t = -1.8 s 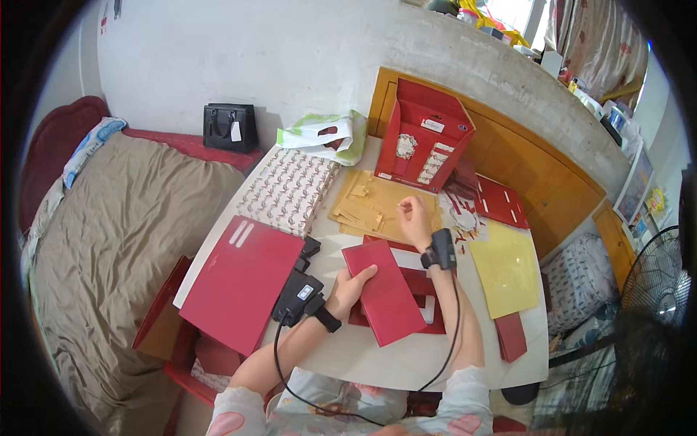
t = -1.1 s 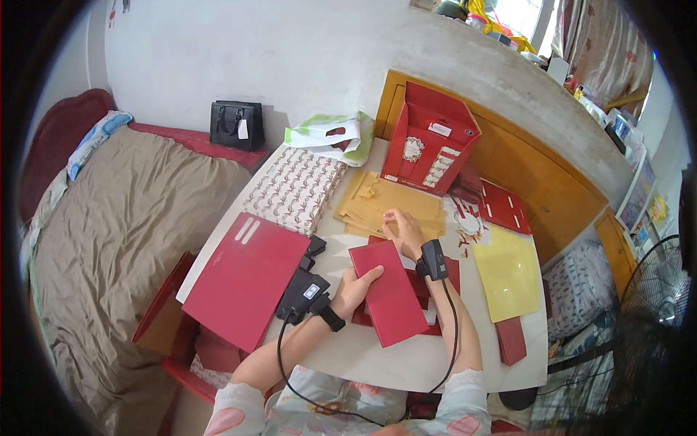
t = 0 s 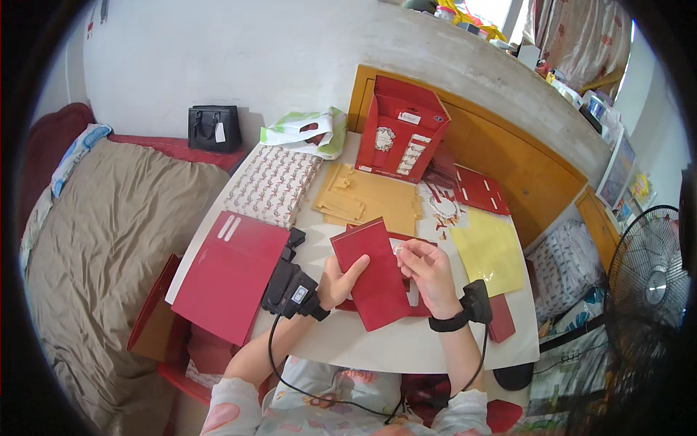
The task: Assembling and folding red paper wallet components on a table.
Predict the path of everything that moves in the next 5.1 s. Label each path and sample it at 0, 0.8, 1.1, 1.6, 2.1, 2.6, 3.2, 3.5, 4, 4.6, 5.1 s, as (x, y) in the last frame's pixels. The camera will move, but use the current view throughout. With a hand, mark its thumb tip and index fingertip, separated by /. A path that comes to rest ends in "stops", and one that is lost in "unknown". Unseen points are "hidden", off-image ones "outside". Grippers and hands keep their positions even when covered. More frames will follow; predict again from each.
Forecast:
stack of red paper wallets: (371, 274) (368, 256) (366, 256) (367, 255) (367, 256) (365, 251) (365, 259) (374, 270) (371, 281) (375, 288) (373, 289)
small square adhesive pad: (399, 251) (367, 254) (365, 255) (365, 255) (365, 256) (360, 251) (363, 255) (372, 265) (367, 267) stops
left hand: (365, 256)/(368, 254) (342, 253)/(356, 248) (342, 261)/(357, 259) (348, 260)/(362, 259) (353, 258)/(368, 257) (349, 261)/(363, 260) (355, 256)/(359, 251) (364, 263)/(368, 259) (354, 257)/(365, 251) (364, 264)/(370, 267) (360, 265)/(367, 267)
right hand: (402, 252)/(396, 248) (365, 286)/(370, 254) (348, 293)/(367, 256) (340, 296)/(368, 257) (337, 297)/(368, 257) (340, 293)/(362, 252) (378, 278)/(369, 256) (421, 253)/(382, 263) (385, 276)/(385, 268) (442, 239)/(446, 243) (433, 212)/(447, 201)

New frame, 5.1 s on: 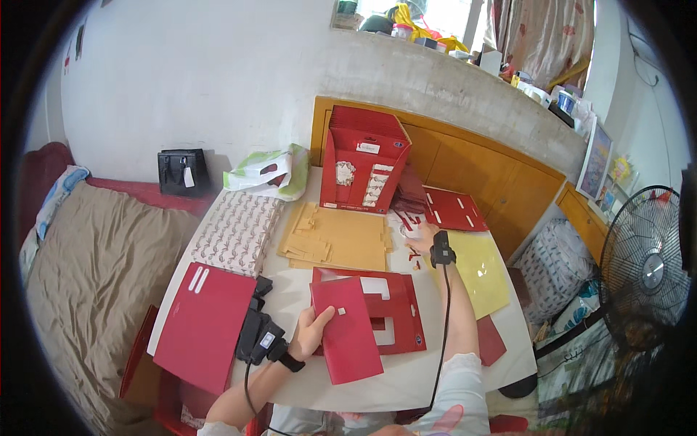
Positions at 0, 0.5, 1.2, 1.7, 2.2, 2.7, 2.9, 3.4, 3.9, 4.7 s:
stack of red paper wallets: (347, 329) (343, 328) (348, 326) (346, 319) (347, 324) (345, 331) (345, 331) (346, 330) (339, 330) (341, 300)
round white wreath ornament: (415, 228) (410, 227) (428, 227) (383, 322) (340, 350) (343, 346) (343, 344) (345, 341) (338, 337) hidden
left hand: (330, 307)/(339, 307) (326, 306)/(334, 305) (329, 304)/(337, 305) (326, 296)/(335, 300) (330, 306)/(341, 301) (317, 304)/(344, 306) (316, 304)/(343, 306) (342, 318)/(345, 311) (339, 314)/(342, 306) (332, 314)/(339, 297)
right hand: (407, 238)/(421, 225) (407, 239)/(418, 233) (444, 219)/(428, 220) (409, 281)/(391, 283) (363, 313)/(365, 316) (360, 323)/(368, 325) (359, 323)/(367, 327) (358, 323)/(369, 327) (351, 333)/(359, 326) (345, 329)/(355, 320)

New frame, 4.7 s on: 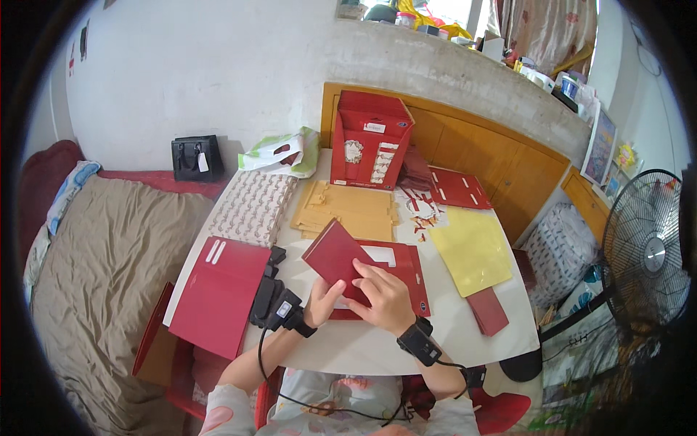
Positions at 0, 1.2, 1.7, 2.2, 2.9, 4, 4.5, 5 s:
stack of red paper wallets: (348, 265) (338, 279) stops
left hand: (341, 279)/(347, 264) (324, 264)/(327, 263) stops
right hand: (352, 292)/(362, 283) (338, 227)/(340, 219) (344, 223)/(344, 218) (342, 227)/(343, 224) stops

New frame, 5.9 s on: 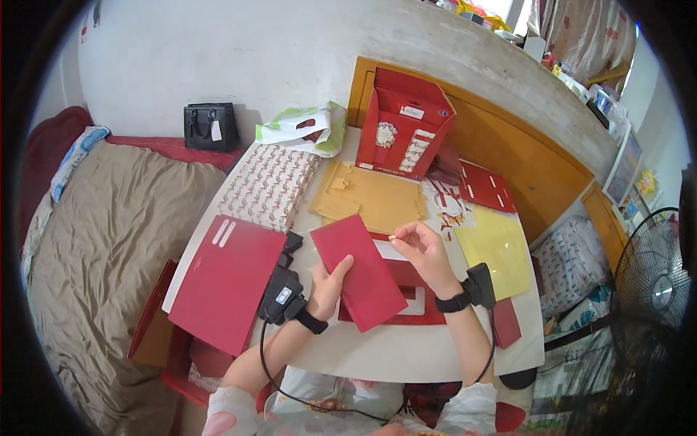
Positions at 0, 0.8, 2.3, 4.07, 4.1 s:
small square adhesive pad: (392, 238) (377, 275) (373, 270) (361, 261) (363, 261)
left hand: (348, 255)/(352, 253) (352, 269)/(365, 266) (357, 276)/(368, 265) (349, 263)/(359, 260) (350, 264)/(359, 260)
right hand: (395, 243)/(398, 235) (382, 276)/(380, 274) (383, 269)/(396, 271) (447, 219)/(448, 222) (446, 220)/(448, 222)

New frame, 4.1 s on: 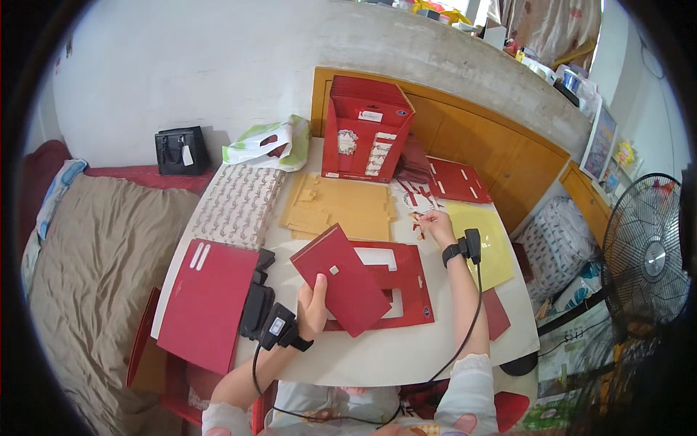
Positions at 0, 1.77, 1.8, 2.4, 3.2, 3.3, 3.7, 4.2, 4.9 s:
stack of red paper wallets: (341, 279) (343, 288) (343, 289) (349, 300) (350, 305) (351, 305) (342, 299) (340, 300) (382, 345)
round white wreath ornament: (423, 202) (425, 202) (424, 204) (350, 290) (349, 289) (350, 289) (339, 284) (338, 285) (405, 341)
left hand: (320, 274)/(331, 269) (321, 271)/(334, 271) (323, 271)/(335, 272) (331, 277)/(346, 274) (319, 275)/(348, 273) (324, 278)/(347, 273) (343, 284)/(344, 277) (338, 285)/(341, 275) (379, 356)/(386, 334)
right hand: (419, 219)/(421, 221) (435, 202)/(438, 204) (433, 206)/(437, 206) (364, 288)/(368, 274) (364, 288)/(370, 273) (364, 289)/(371, 274) (364, 290)/(377, 272) (353, 305)/(357, 289) (436, 330)/(433, 305)

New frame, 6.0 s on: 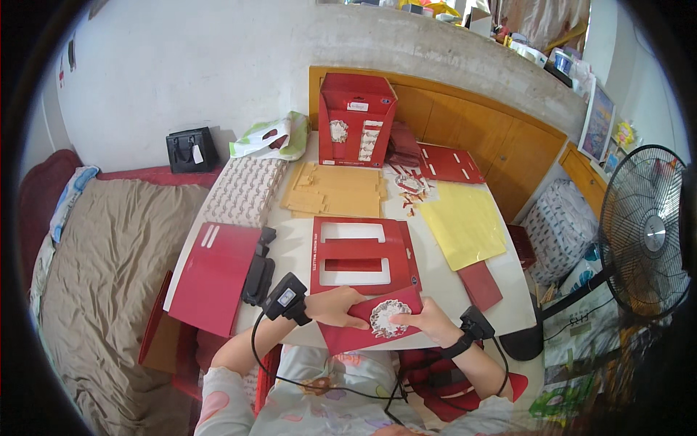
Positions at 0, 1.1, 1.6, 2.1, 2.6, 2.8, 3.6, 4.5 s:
stack of red paper wallets: (370, 320) (442, 275) (440, 280) (438, 274) (434, 284) (436, 283) (433, 286) (411, 270)
round white wreath ornament: (390, 318) (460, 280) (455, 286) (447, 286) (445, 294) (447, 296) (454, 292) (432, 276)
red packaging sleeve with windows: (363, 256) (356, 267) (356, 277) (355, 272) (354, 268) (355, 268) (361, 278) (355, 280)
left hand: (372, 327)/(376, 311) (351, 280)/(356, 256) (351, 303)/(368, 282) (362, 300)/(377, 277) (360, 297)/(373, 273) (361, 298)/(373, 273) (361, 306)/(378, 288) (316, 240)/(323, 235)
right hand: (394, 317)/(389, 305) (466, 277)/(466, 264) (456, 284)/(457, 271) (451, 285)/(453, 271) (446, 292)/(448, 278) (450, 294)/(454, 279) (457, 290)/(461, 276) (433, 275)/(439, 260)

